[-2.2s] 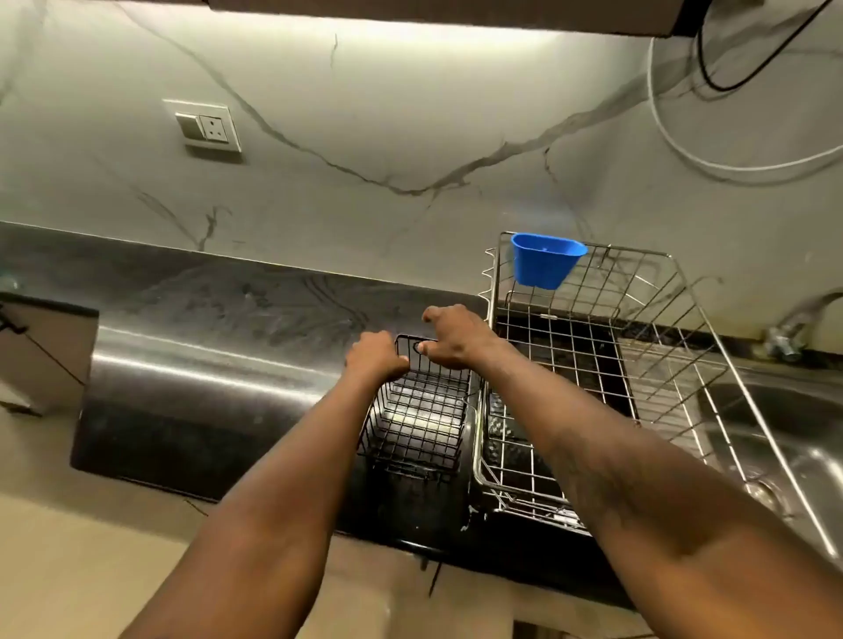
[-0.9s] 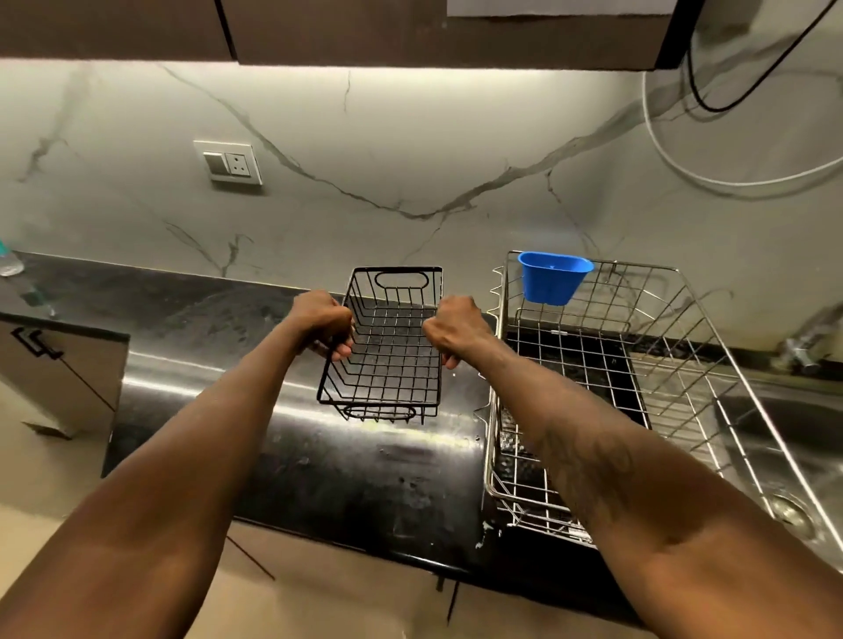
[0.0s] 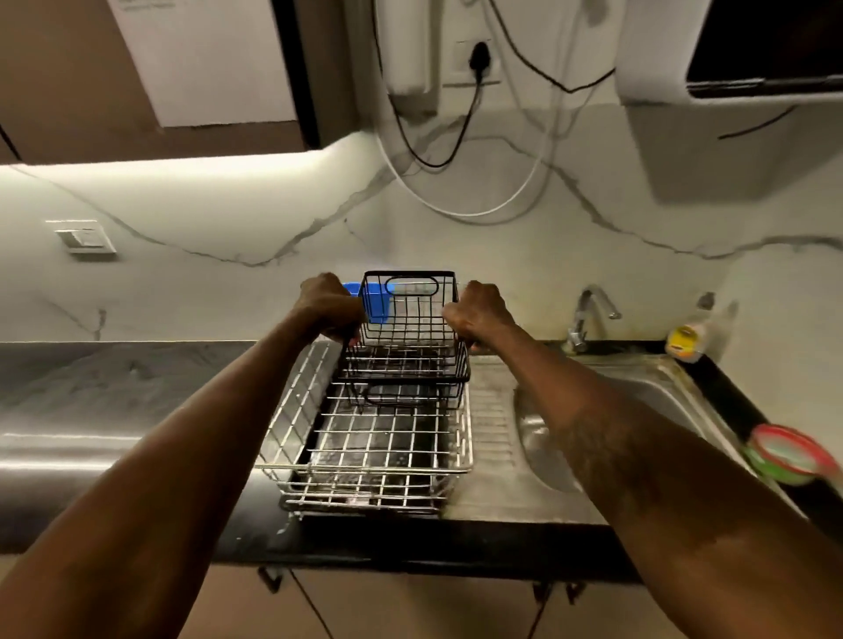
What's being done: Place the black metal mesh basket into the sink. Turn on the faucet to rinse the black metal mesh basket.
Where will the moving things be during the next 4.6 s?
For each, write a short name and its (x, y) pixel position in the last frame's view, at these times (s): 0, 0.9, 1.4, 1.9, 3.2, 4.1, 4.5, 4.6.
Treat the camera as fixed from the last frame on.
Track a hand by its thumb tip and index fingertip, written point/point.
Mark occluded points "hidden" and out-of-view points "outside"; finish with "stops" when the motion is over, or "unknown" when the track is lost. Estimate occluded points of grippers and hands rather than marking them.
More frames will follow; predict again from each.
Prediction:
black wire mesh basket: (406, 340) (600, 375) (639, 403) (615, 418) (611, 435) stops
left hand: (365, 318)/(355, 320) (548, 349)/(536, 351) (580, 390)/(572, 393) (568, 415)/(567, 417) (571, 414)/(570, 414) (590, 337)/(576, 335) (577, 338)/(572, 353) (575, 341)/(570, 355)
right hand: (450, 308)/(462, 318) (632, 356)/(644, 352) (662, 385)/(669, 386) (644, 416)/(650, 420) (626, 414)/(622, 417) (630, 374)/(628, 375) (623, 375)/(623, 378) (620, 376)/(620, 379)

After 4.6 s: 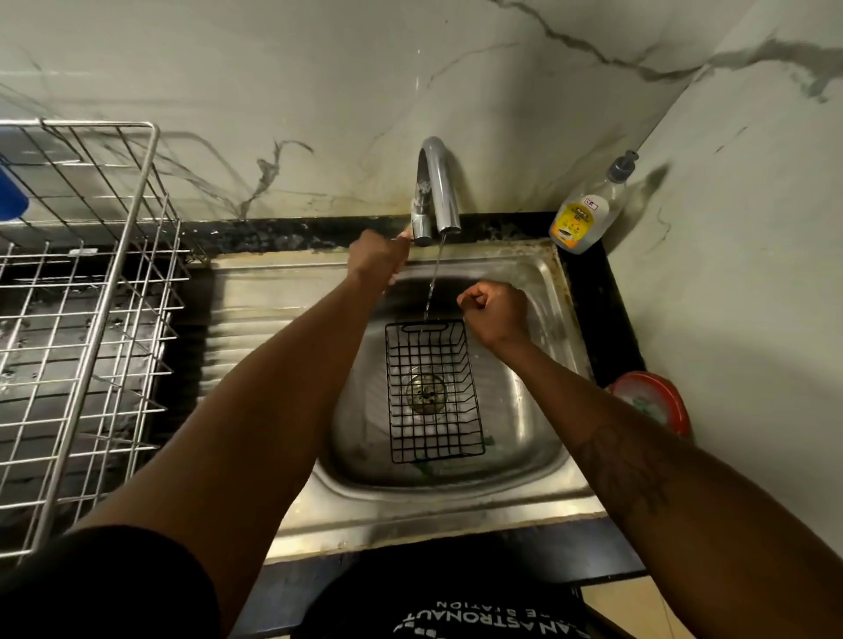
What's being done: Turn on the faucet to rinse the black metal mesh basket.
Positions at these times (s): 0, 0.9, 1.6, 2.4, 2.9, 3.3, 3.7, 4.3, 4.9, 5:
left hand: (408, 235)/(399, 258) (401, 346)/(396, 367) (394, 354)/(390, 357) (397, 351)/(392, 358) (393, 350)/(391, 356) (394, 350)/(391, 356) (391, 350)/(391, 353) (395, 343)/(393, 352) (400, 351)/(394, 352) (399, 351)/(395, 354)
right hand: (463, 299)/(463, 302) (433, 319)/(430, 317) (425, 323)/(423, 322) (402, 327)/(423, 337) (416, 327)/(429, 327) (422, 333)/(420, 327) (417, 332)/(423, 328) (403, 338)/(417, 317) (414, 330)/(409, 323) (419, 332)/(408, 320)

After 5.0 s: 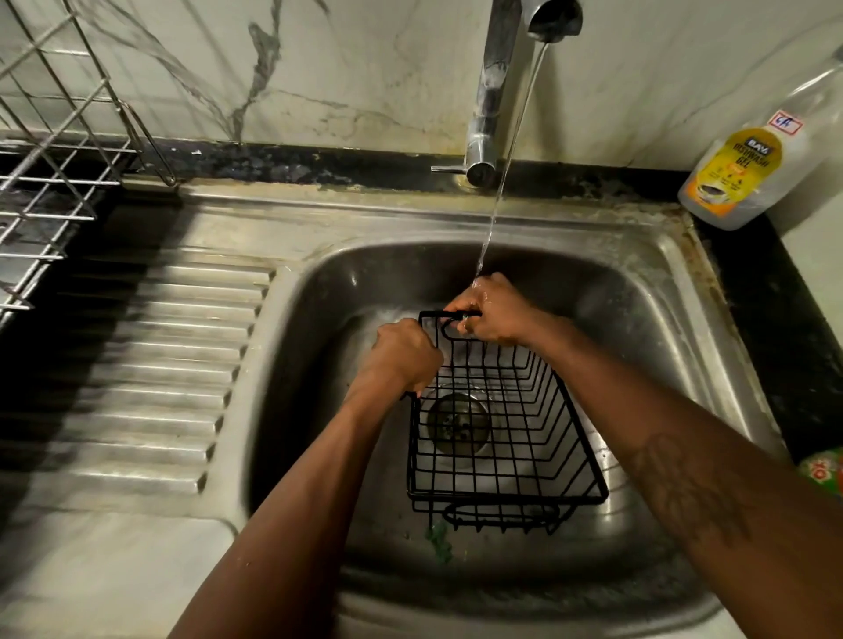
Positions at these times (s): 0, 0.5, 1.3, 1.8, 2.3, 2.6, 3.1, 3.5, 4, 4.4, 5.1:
black wire mesh basket: (495, 420) (486, 415) (474, 416) (492, 414) (500, 436) (494, 432) (495, 433) (485, 420) (478, 414) stops
left hand: (425, 351)/(418, 356) (414, 345)/(405, 347) (408, 349)/(412, 357) (419, 345)/(412, 346) (436, 344)/(429, 355) (438, 340)/(429, 345) (434, 345)/(425, 351) (418, 347)/(411, 351) (409, 343)/(406, 347) (403, 342)/(398, 347) (400, 352)/(404, 361)
right hand: (458, 330)/(444, 313) (456, 323)/(455, 313) (480, 339)/(473, 317) (466, 364)/(472, 322) (458, 341)/(452, 325) (439, 331)/(446, 325) (444, 316)/(440, 316) (445, 326)/(452, 309) (454, 350)/(474, 321) (454, 320)/(462, 313) (488, 318)/(502, 322)

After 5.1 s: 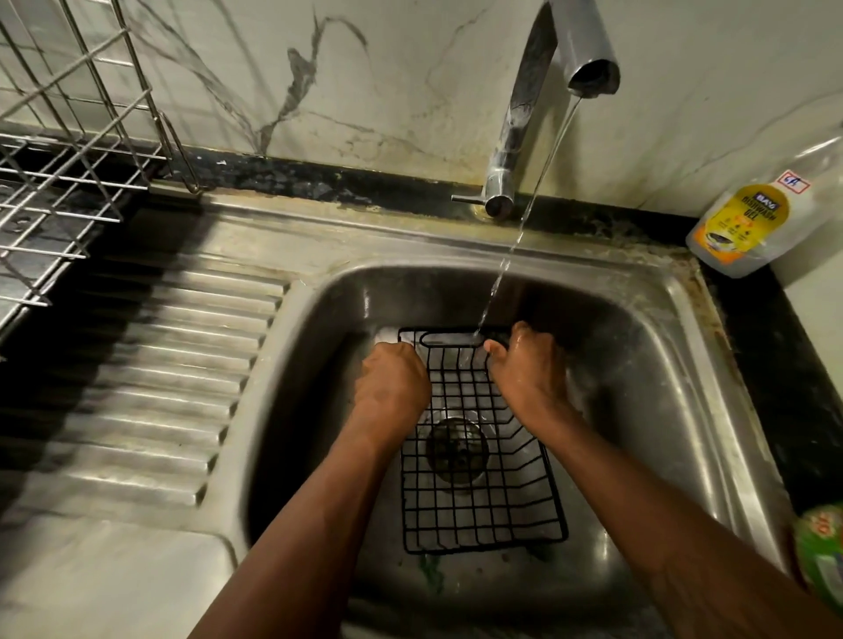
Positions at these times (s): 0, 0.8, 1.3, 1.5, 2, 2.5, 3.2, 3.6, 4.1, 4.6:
black wire mesh basket: (474, 439) (518, 437) (533, 460) (534, 461) (531, 441) (517, 428) (487, 410) (463, 403) (462, 410) (508, 433)
left hand: (405, 373)/(408, 382) (441, 363)/(434, 374) (446, 372)/(440, 380) (452, 372)/(448, 376) (455, 360)/(446, 370) (432, 362)/(428, 354) (393, 354)/(394, 364) (384, 352)/(382, 359) (370, 362)/(375, 374) (429, 357)/(422, 366)
right hand: (494, 345)/(507, 349) (438, 348)/(442, 342) (469, 360)/(465, 363) (473, 352)/(475, 356) (459, 349)/(458, 351) (457, 349)/(459, 353) (480, 348)/(474, 351) (412, 343)/(403, 348) (464, 358)/(465, 351) (439, 356)/(426, 350)

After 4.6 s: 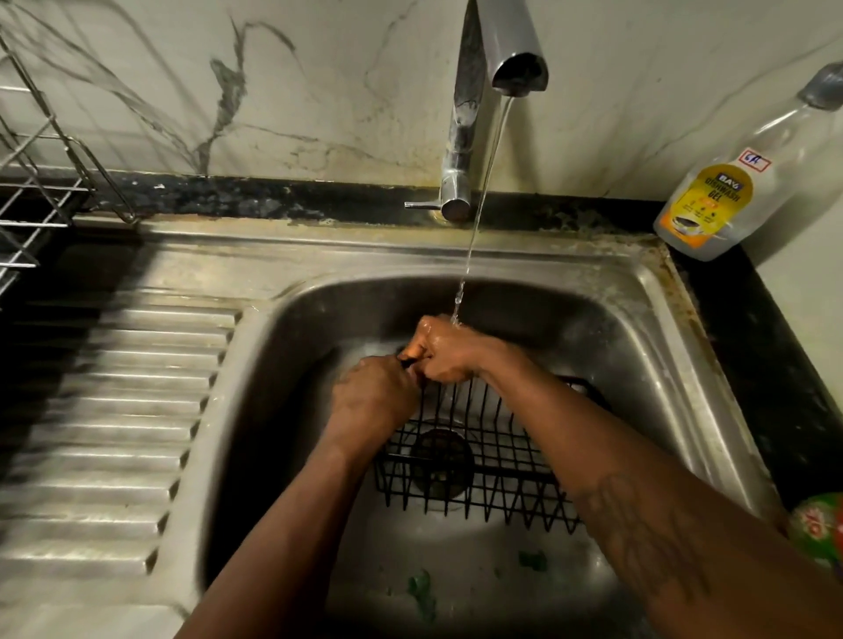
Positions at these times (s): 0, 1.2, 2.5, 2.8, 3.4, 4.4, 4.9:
black wire mesh basket: (490, 443) (442, 422) (503, 433) (503, 431) (499, 428) (467, 421) (468, 421)
left hand: (401, 372)/(396, 381) (338, 378)/(342, 382) (403, 381)/(406, 387) (410, 380)/(410, 386) (397, 385)/(402, 388) (374, 375)/(370, 380) (376, 374)/(375, 378)
right hand: (414, 368)/(400, 364) (417, 360)/(413, 353) (425, 327)/(440, 361) (424, 385)/(427, 337) (425, 365)/(437, 339) (433, 362)/(450, 350) (437, 371)/(456, 358)

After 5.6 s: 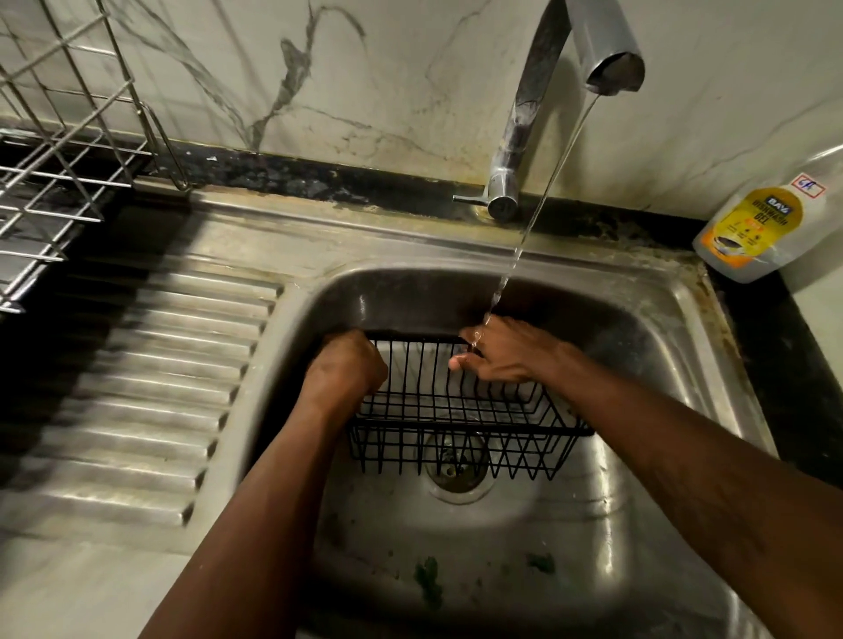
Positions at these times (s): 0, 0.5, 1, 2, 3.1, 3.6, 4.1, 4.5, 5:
black wire mesh basket: (465, 407) (465, 406) (463, 406) (455, 427) (446, 438) (451, 461) (458, 462) (466, 470) (511, 464)
left hand: (362, 378)/(368, 378) (368, 365)/(371, 367) (364, 369)/(366, 372) (430, 357)/(419, 358) (418, 364)/(407, 370) (453, 368)/(440, 376) (440, 367)/(434, 384) (441, 347)/(431, 362) (430, 353)/(430, 368)
right hand: (452, 355)/(469, 350) (466, 384)/(470, 348) (460, 345)/(480, 339) (446, 374)/(465, 338) (456, 363)/(480, 336) (459, 383)/(469, 353) (457, 340)/(464, 329) (450, 343)/(455, 359) (483, 349)/(484, 359)

